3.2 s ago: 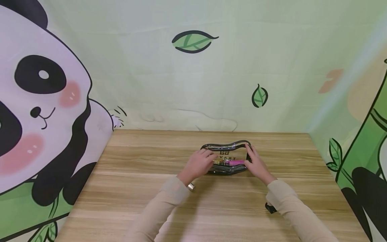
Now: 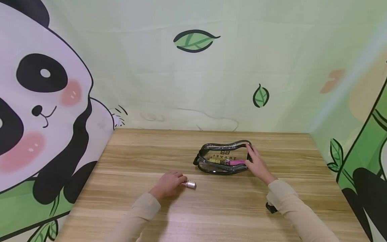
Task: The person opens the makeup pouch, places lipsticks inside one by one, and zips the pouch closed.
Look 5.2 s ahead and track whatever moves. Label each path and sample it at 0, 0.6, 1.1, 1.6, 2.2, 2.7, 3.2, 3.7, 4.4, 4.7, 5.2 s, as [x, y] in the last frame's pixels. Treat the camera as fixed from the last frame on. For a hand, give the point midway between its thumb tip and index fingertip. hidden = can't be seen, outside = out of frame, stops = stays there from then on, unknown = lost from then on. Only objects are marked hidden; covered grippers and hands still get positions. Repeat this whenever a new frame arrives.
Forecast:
lip gloss with silver cap: [187, 184] [188, 177] [189, 172] [188, 166] [190, 158] [195, 156] [202, 154] [210, 154] [218, 154] [221, 154] [223, 158]
left hand: [183, 177] [183, 171] [185, 166] [183, 162] [186, 157] [189, 154] [196, 152] [202, 151] [209, 152] [211, 152] [214, 153]

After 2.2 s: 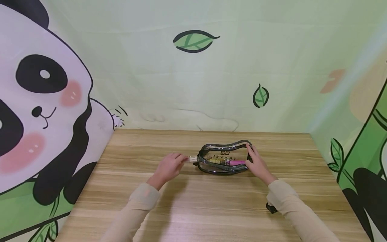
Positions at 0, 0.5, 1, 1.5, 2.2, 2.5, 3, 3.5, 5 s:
lip gloss with silver cap: [190, 159] [195, 156] [202, 155] [210, 154] [218, 155] [221, 155] [222, 158] [223, 160] hidden
left hand: [185, 157] [189, 154] [196, 153] [202, 152] [209, 153] [211, 153] [214, 154] stops

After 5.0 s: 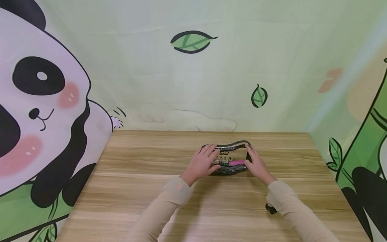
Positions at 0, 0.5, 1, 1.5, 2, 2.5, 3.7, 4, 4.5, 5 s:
right hand: [239, 149] [240, 146] [241, 144] [241, 145] [241, 146] [245, 147] [243, 159] [242, 160] [245, 158] [247, 155]

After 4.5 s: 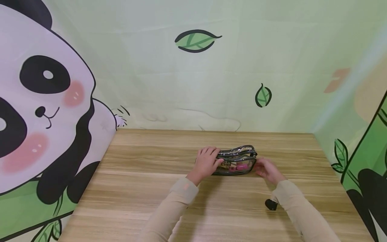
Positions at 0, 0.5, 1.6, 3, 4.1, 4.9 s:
right hand: [248, 158] [250, 155] [250, 152] [247, 150] [240, 152] [239, 152]

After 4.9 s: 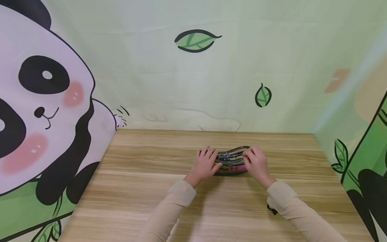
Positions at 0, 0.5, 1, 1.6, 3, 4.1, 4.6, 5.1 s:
right hand: [239, 152] [245, 152] [249, 152] [244, 153] [241, 152] [251, 151] stops

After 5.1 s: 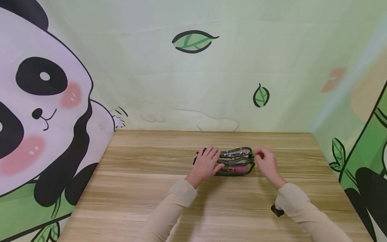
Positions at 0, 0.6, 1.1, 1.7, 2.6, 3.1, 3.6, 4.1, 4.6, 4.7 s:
left hand: [218, 155] [222, 155] [236, 154] [240, 155] [241, 156] [223, 150] [221, 152] stops
right hand: [249, 152] [248, 152] [249, 153] [249, 153] [249, 151] [249, 151] [247, 151] [242, 153] [236, 154] [235, 154]

